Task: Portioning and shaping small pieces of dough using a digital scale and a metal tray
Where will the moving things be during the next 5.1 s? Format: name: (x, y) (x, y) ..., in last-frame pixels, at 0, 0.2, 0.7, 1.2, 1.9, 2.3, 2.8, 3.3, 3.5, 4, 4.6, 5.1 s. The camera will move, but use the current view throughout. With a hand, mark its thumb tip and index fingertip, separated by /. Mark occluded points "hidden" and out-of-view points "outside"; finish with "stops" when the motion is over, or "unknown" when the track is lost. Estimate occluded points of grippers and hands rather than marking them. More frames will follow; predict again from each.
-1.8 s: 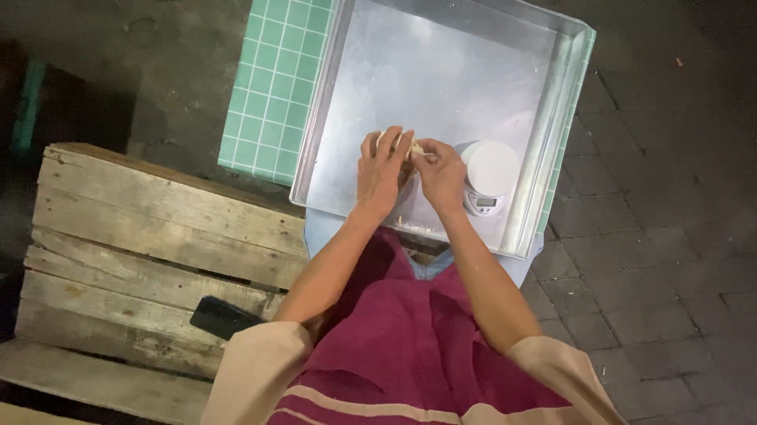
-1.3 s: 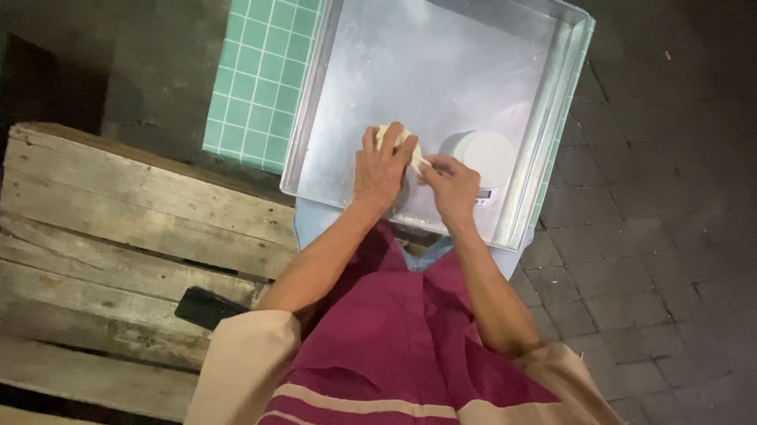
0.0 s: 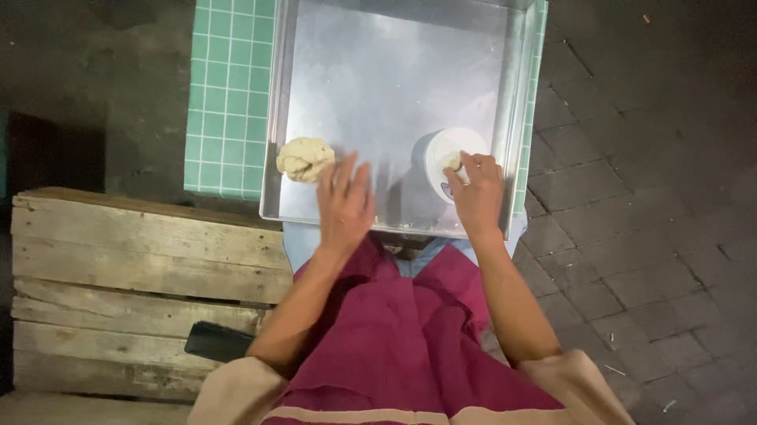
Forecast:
small piece of dough: (453, 163) (451, 165) (402, 235) (403, 219) (409, 216) (406, 215) (411, 205) (414, 195) stops
left hand: (368, 188)/(369, 166) (397, 204)/(396, 182) (399, 242)/(399, 242) (391, 218)/(389, 211) (402, 210)/(414, 213) (395, 214)/(393, 211) (399, 206)/(403, 195) (410, 199)/(415, 191) (407, 196)/(407, 190) (404, 197)/(416, 193) (404, 194)/(414, 195) (406, 202)/(405, 191)
right hand: (448, 170)/(463, 154) (441, 168)/(453, 159) (400, 253)/(398, 222) (408, 224)/(405, 215) (417, 221)/(418, 214) (414, 222)/(413, 214) (413, 212)/(413, 203) (417, 202)/(414, 191) (418, 205)/(416, 190) (424, 206)/(424, 190) (419, 206)/(423, 178) (420, 206)/(422, 195)

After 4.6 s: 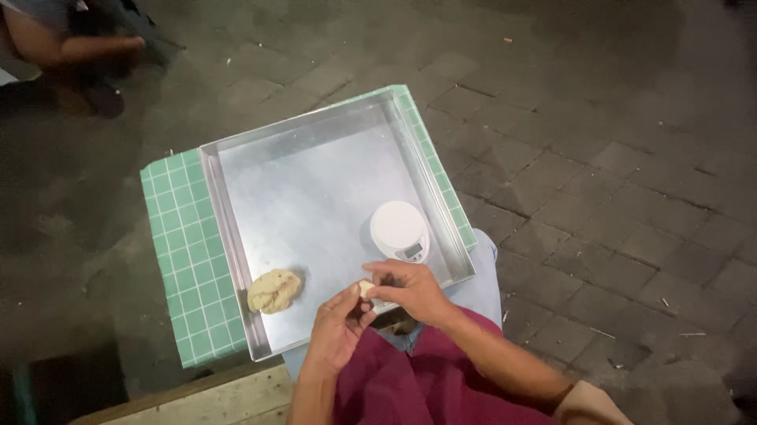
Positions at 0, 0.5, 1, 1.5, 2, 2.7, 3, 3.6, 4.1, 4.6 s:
small piece of dough: (365, 288) (367, 286) (369, 285) (373, 271) (372, 271) (368, 269) (374, 270) (357, 277) (361, 276) hidden
left hand: (356, 287)/(367, 283) (362, 292)/(358, 283) (360, 286)/(373, 274) (364, 269)/(367, 265) (367, 271)/(364, 266) (358, 271)/(364, 267) (364, 276)/(369, 275) (365, 275)/(370, 275) (367, 277)/(366, 271) (359, 286)/(368, 277)
right hand: (369, 292)/(362, 269) (371, 292)/(368, 282) (373, 287)/(368, 278) (374, 279)/(372, 260) (371, 280)/(371, 264) (370, 270)/(370, 261) (380, 270)/(381, 264) (359, 288)/(354, 269) (361, 287)/(355, 273) (354, 299)/(350, 284)

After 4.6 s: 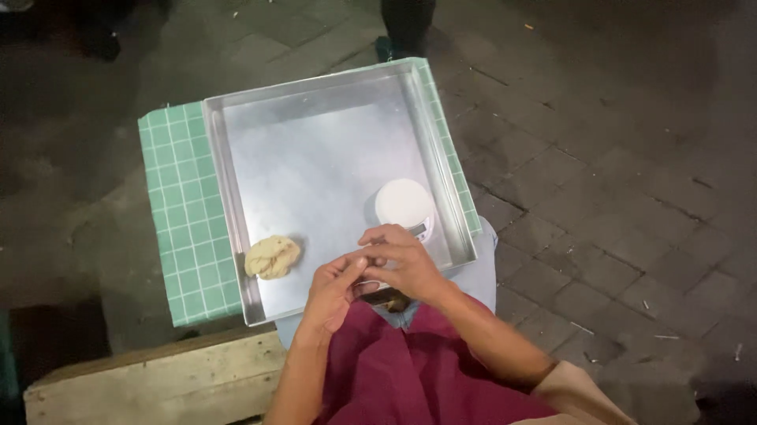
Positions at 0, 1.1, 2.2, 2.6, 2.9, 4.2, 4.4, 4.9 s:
small piece of dough: hidden (395, 227) hidden hidden hidden outside (488, 162) (368, 251)
left hand: (364, 259)/(373, 251) (343, 278)/(347, 278) (289, 231)/(269, 216) (287, 224)/(273, 211) (286, 223)/(274, 211) (285, 227)/(274, 215) (290, 224)/(276, 218) (291, 222)/(278, 215)
right hand: (360, 272)/(357, 256) (391, 238)/(396, 218) (320, 217)/(326, 184) (310, 213)/(319, 180) (319, 228)/(322, 196) outside (509, 155)/(521, 110) (368, 258)/(357, 236)

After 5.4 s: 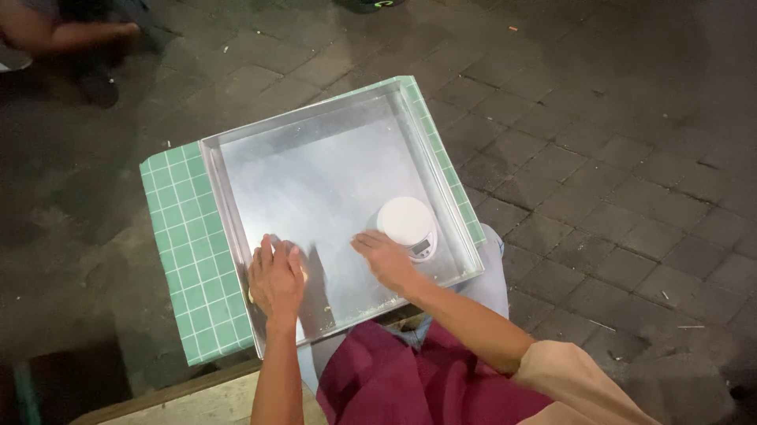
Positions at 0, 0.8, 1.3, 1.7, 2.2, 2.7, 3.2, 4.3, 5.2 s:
left hand: (296, 248)/(280, 241) (298, 249)/(283, 239) (294, 247)/(281, 236) (292, 244)/(277, 236) (302, 248)/(290, 239) (292, 249)/(278, 235) (290, 247)/(276, 235) (287, 246)/(262, 228) (308, 262)/(278, 242)
right hand: (368, 254)/(354, 246) (323, 227)/(326, 196) (300, 185)/(308, 152) (298, 189)/(306, 158) (325, 228)/(328, 196) (295, 191)/(301, 160) (319, 250)/(321, 219) (312, 188)/(309, 175) (306, 241)/(306, 207)

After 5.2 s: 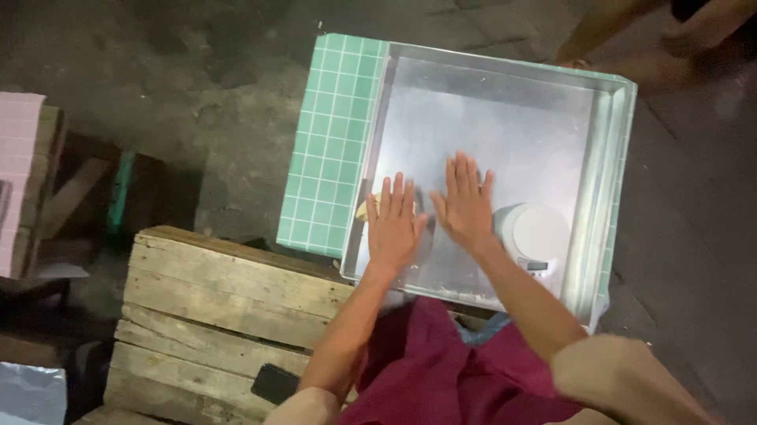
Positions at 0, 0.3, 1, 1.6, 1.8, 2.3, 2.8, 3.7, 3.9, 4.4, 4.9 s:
small piece of dough: (464, 188) (465, 187) hidden hidden hidden (463, 213) hidden hidden (463, 219) (475, 198) (474, 213)
left hand: (428, 216)/(411, 182) (415, 213)/(408, 180) (457, 199)/(468, 169) (454, 217)/(460, 183) (455, 220)/(462, 189) (457, 219)/(459, 216) (467, 211)/(480, 178) (457, 236)/(467, 205) (454, 238)/(461, 220) (458, 203)/(471, 181) (462, 239)/(467, 209)
right hand: (432, 194)/(450, 161) (479, 195)/(499, 156) (465, 197)/(474, 168) (464, 209)/(473, 179) (455, 216)/(467, 187) (467, 216)/(468, 211) (473, 198)/(481, 173) (461, 235)/(473, 206) (470, 234)/(467, 221) (482, 202)/(484, 181) (466, 241)/(479, 211)

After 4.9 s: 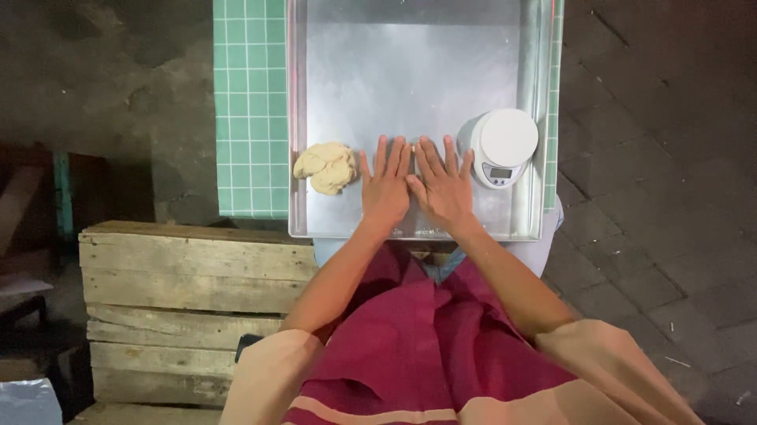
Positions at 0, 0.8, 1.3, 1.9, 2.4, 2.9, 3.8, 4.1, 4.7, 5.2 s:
small piece of dough: (413, 149) (416, 168) (419, 133) hidden hidden (417, 155) hidden hidden (414, 157) hidden
left hand: (407, 178)/(407, 146) (410, 196)/(410, 161) (407, 136)/(410, 137) (412, 148)/(417, 116) (409, 170)/(414, 124) (407, 185)/(409, 148) (405, 139)/(409, 104) (408, 149)/(407, 118) (409, 194)/(404, 161) (412, 170)/(410, 137)
right hand: (408, 179)/(418, 146) (418, 190)/(421, 160) (423, 134)/(425, 131) (421, 141)/(430, 110) (411, 151)/(423, 118) (410, 181)/(422, 147) (418, 130)/(421, 107) (404, 147)/(415, 117) (424, 191)/(427, 161) (407, 163)/(413, 134)

